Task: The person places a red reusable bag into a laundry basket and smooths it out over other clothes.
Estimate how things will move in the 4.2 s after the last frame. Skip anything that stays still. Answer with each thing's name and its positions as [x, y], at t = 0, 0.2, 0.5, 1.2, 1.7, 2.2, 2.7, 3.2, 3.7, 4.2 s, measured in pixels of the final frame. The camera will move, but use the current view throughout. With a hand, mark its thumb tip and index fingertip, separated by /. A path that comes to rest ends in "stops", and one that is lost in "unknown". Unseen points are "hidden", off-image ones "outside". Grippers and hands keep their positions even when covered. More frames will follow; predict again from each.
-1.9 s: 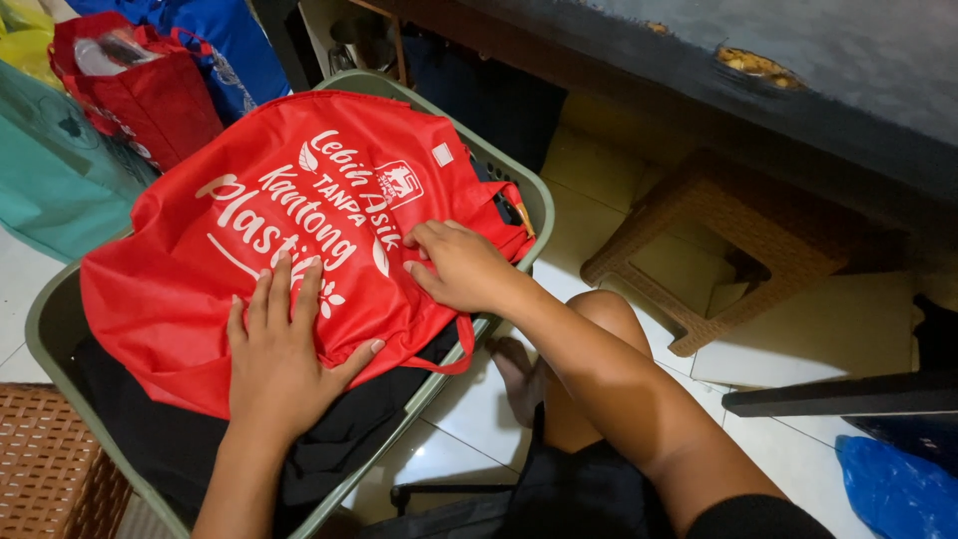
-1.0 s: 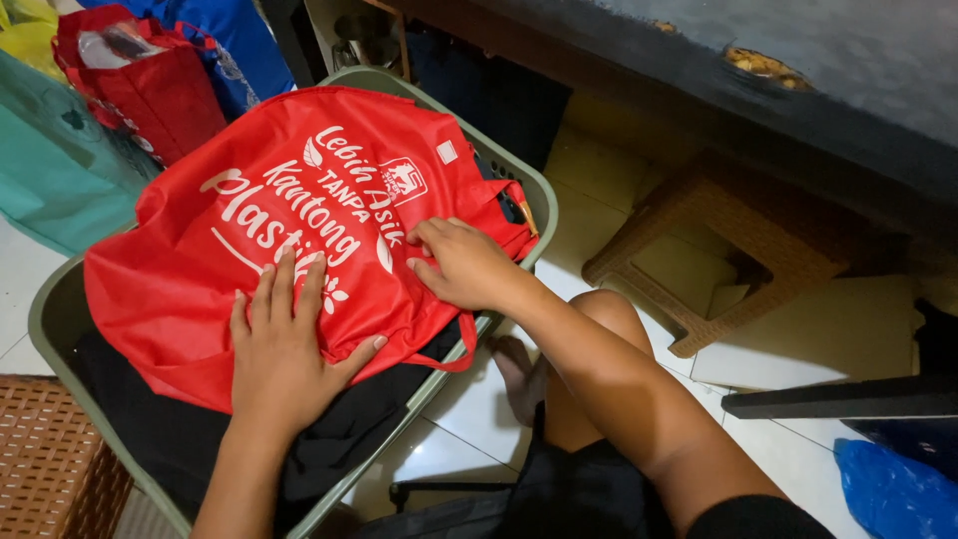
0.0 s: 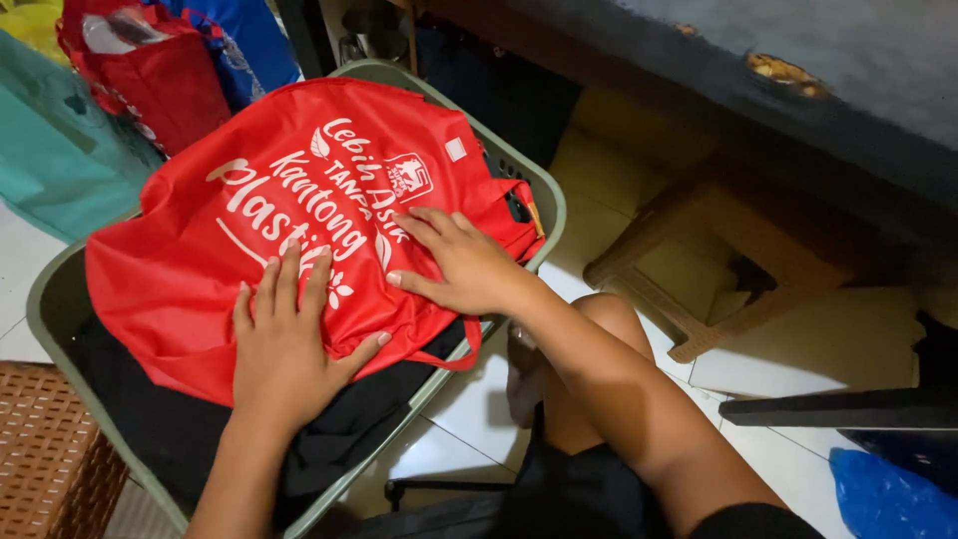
red reusable bag with white lettering: [307, 217] [305, 214] [301, 213] [300, 210] [303, 215] [304, 211] [312, 224] [333, 219] [309, 212] [307, 212]
left hand: [382, 337]/[319, 252] [381, 336]/[318, 252] [381, 337]/[317, 253] [376, 337]/[314, 252] [379, 337]/[317, 253] [379, 335]/[318, 250] [348, 330]/[299, 241] [258, 288]/[226, 263] [232, 309]/[191, 271] [231, 311]/[192, 277]
right hand: [397, 281]/[400, 215] [399, 280]/[405, 222] [403, 283]/[405, 227] [404, 281]/[404, 224] [406, 282]/[406, 225] [408, 281]/[407, 225] [431, 318]/[402, 236] [427, 317]/[402, 238] [410, 328]/[396, 240] [410, 332]/[397, 242]

